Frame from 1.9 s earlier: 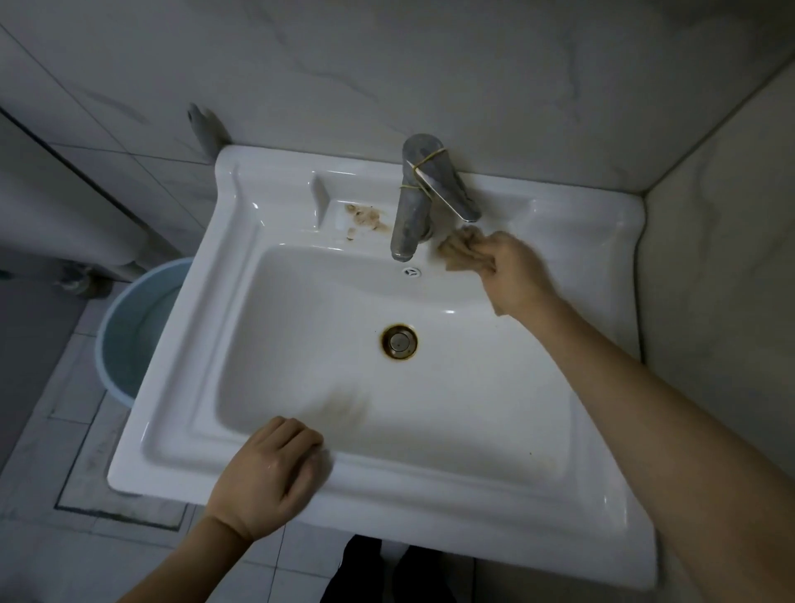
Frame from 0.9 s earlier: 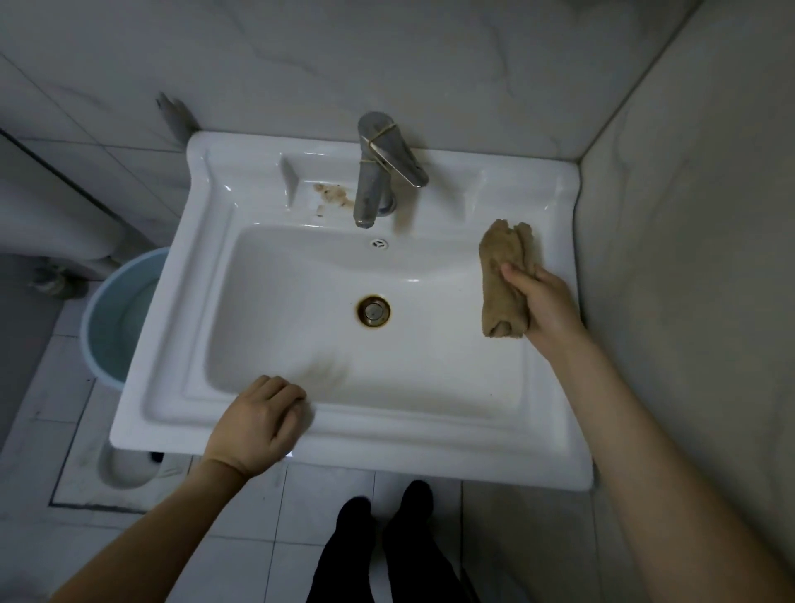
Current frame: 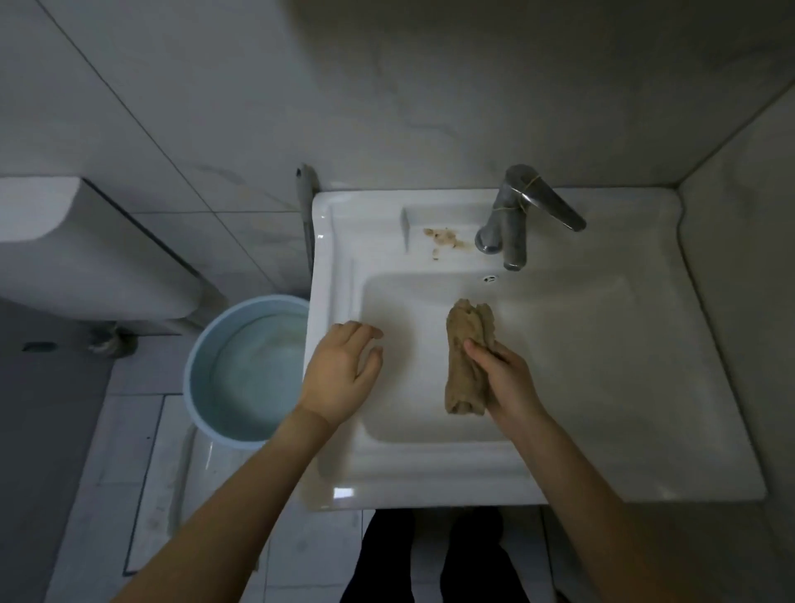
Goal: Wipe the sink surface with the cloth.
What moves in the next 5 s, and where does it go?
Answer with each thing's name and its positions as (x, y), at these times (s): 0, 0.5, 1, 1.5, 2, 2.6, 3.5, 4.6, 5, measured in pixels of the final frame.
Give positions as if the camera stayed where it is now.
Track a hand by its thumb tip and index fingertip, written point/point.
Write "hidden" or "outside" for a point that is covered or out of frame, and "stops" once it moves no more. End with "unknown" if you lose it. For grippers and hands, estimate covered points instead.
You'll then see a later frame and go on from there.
brown cloth: (468, 357) (460, 233) (459, 242) (460, 244) (416, 236) (492, 260) (445, 256) (354, 270) (348, 377)
left hand: (374, 346)/(378, 339) (334, 299)/(328, 272) (335, 299)/(323, 268) (336, 299)/(324, 268) (339, 298)/(324, 267) (333, 302)/(320, 271) (334, 298)/(321, 267) (314, 298)/(319, 272) (314, 297)/(321, 273)
right hand: (464, 343)/(461, 335) (456, 245)/(465, 238) (461, 253)/(462, 248) (463, 258)/(461, 249) (424, 249)/(418, 240) (508, 273)/(503, 258) (442, 262)/(443, 253) (352, 278)/(351, 270) (357, 387)/(349, 373)

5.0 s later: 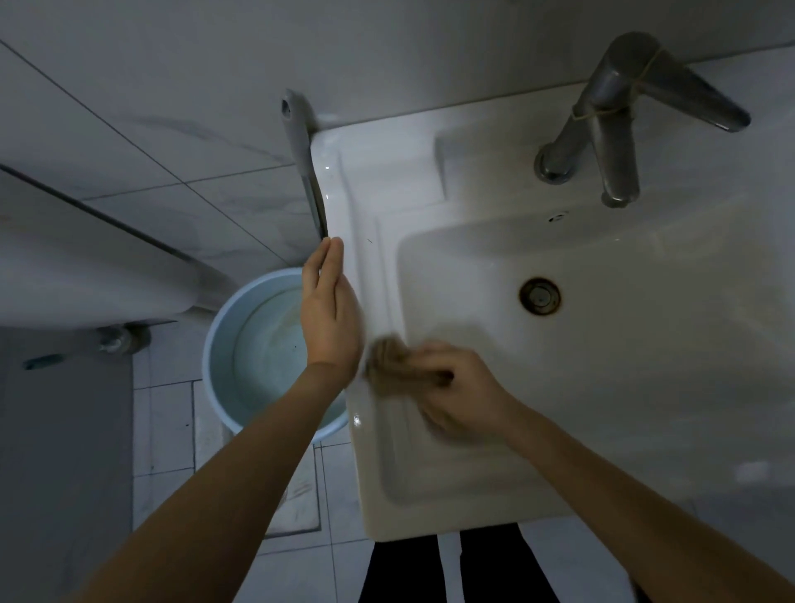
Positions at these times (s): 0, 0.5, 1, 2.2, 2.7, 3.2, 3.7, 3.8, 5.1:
brown cloth: (397, 372) (377, 242) (485, 242) (426, 411) (660, 463) outside outside outside (622, 348)
left hand: (337, 277)/(339, 243) (335, 277)/(338, 245) (339, 277)/(337, 244) (339, 275)/(339, 240) (338, 331)/(351, 313) (393, 560)/(401, 520) (621, 525)/(595, 487) (680, 533)/(640, 494) (538, 446)/(527, 435)
right hand: (411, 383)/(398, 366) (391, 254)/(374, 244) (484, 236)/(480, 225) (447, 414)/(421, 396) (661, 443)/(676, 411) outside/(721, 544) outside outside (615, 350)/(590, 342)

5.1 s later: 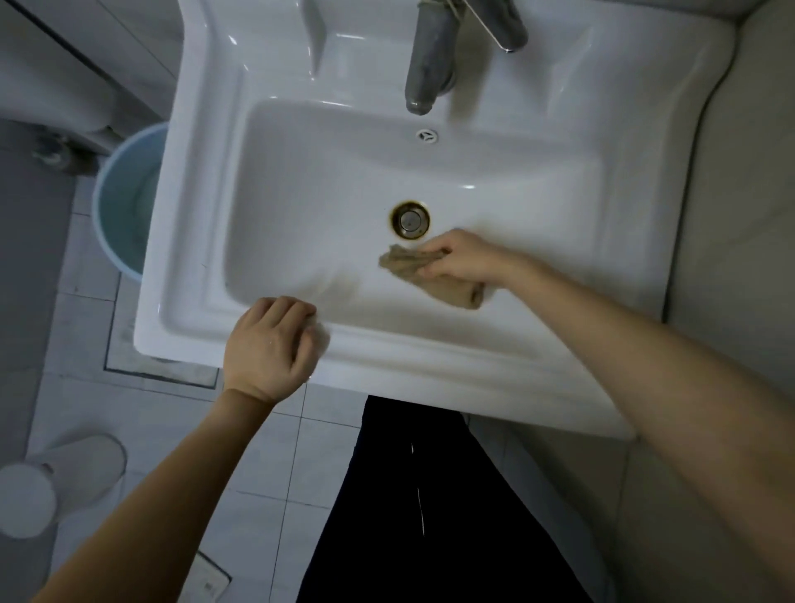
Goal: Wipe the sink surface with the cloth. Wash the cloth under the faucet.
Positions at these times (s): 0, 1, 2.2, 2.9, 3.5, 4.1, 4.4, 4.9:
brown cloth: (431, 277) (372, 287) (464, 317) (517, 226) (391, 177) (400, 207) (383, 186) (409, 211)
metal faucet lever handle: (497, 17) (497, 17) (497, 17) outside outside stops
left hand: (306, 325)/(309, 318) (302, 329)/(303, 320) (258, 320)/(260, 319) outside (329, 95)/(346, 96) (418, 171)/(419, 171) (353, 160)/(369, 168) (399, 173)/(410, 170)
right hand: (420, 276)/(410, 265) (362, 279)/(353, 269) (468, 303)/(431, 294) (526, 216)/(527, 182) (403, 160)/(399, 131) (420, 168)/(410, 153) (429, 182)/(420, 172) (432, 175)/(430, 187)

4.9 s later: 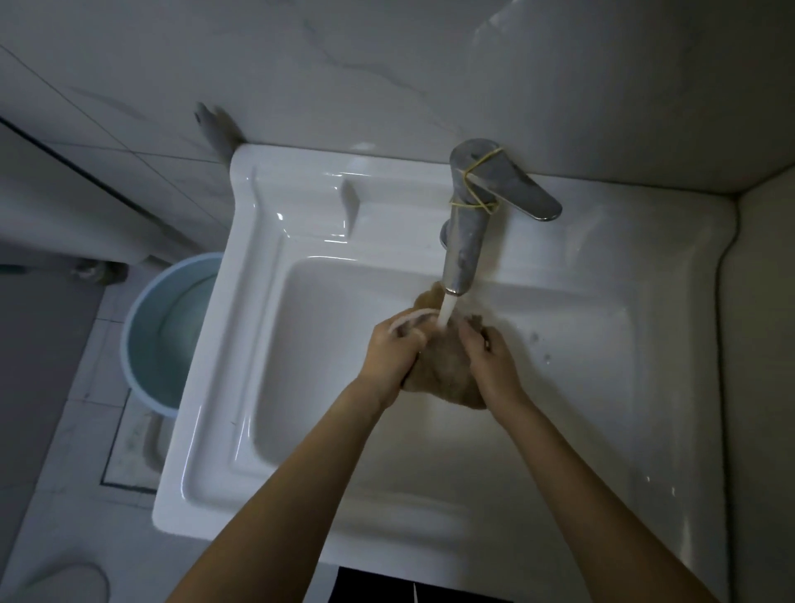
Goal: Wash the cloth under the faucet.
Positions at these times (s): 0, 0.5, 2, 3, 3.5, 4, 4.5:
brown cloth: (442, 358) (444, 344) (433, 357) (418, 341) (500, 339) (419, 345) (451, 355)
left hand: (432, 324)/(442, 320) (419, 313)/(422, 324) (431, 313)/(435, 322) (379, 313)/(394, 321) (468, 315)/(472, 308) (418, 298)/(430, 302) (445, 323)/(456, 342)
right hand: (463, 322)/(460, 331) (471, 311)/(477, 305) (442, 303)/(429, 321) (454, 317)/(450, 303) (530, 314)/(528, 317) (424, 311)/(420, 319) (460, 290)/(447, 304)

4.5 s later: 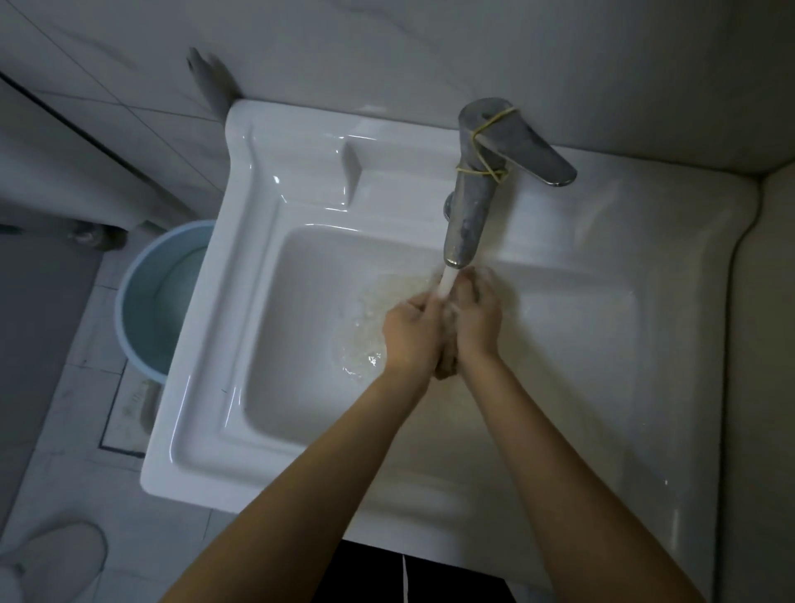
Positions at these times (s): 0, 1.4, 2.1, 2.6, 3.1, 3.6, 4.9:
brown cloth: (447, 333) (424, 342) (505, 359) (583, 399) (564, 376) (538, 410) (487, 439)
metal faucet lever handle: (524, 145) (524, 145) (524, 145) (538, 155) (670, 214) stops
left hand: (443, 299)/(453, 319) (416, 282)/(432, 307) (441, 260)/(443, 190) (573, 266)/(572, 189) (566, 221)/(637, 271) (576, 343)/(614, 297) (492, 325)/(463, 397)
right hand: (460, 266)/(446, 280) (423, 286)/(423, 296) (533, 312)/(525, 340) (638, 346)/(607, 370) (654, 319)/(575, 300) (577, 353)/(504, 334) (534, 365)/(503, 447)

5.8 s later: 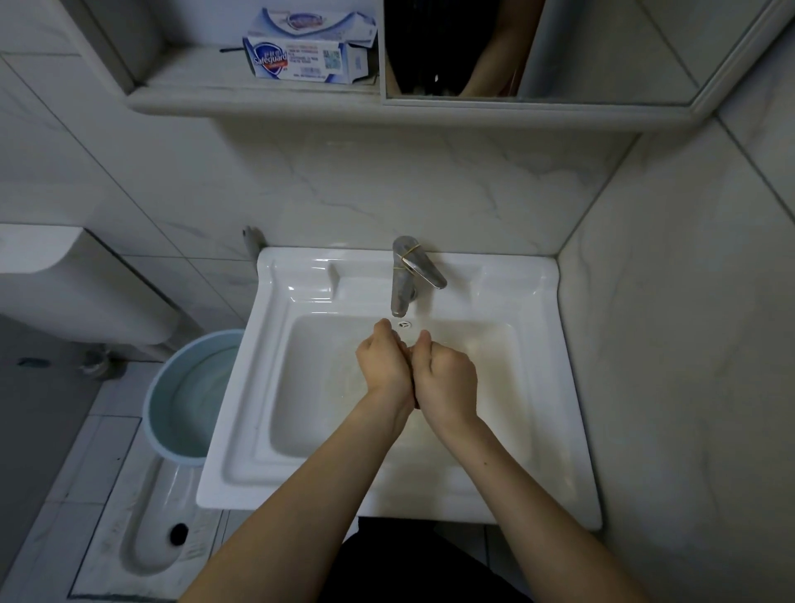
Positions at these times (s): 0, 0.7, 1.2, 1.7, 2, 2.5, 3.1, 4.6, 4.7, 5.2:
brown cloth: (411, 373) (410, 391) (414, 373) (426, 340) (428, 338) (424, 335) (418, 338) (344, 334) (333, 334) (309, 350)
left hand: (392, 332)/(396, 352) (397, 358)/(392, 366) (400, 313)/(414, 335) (418, 301)/(417, 299) (420, 330)/(419, 317) (398, 300)/(387, 305) (423, 276)/(411, 282) (330, 254)/(327, 269) (305, 238)/(306, 257) (205, 324)/(218, 330)
right hand: (425, 331)/(413, 363) (424, 352)/(419, 394) (427, 339)/(409, 360) (450, 308)/(456, 326) (455, 301)/(457, 313) (463, 297)/(472, 296) (455, 314)/(476, 302) (379, 301)/(385, 281) (355, 343)/(360, 324) (324, 308)/(327, 326)

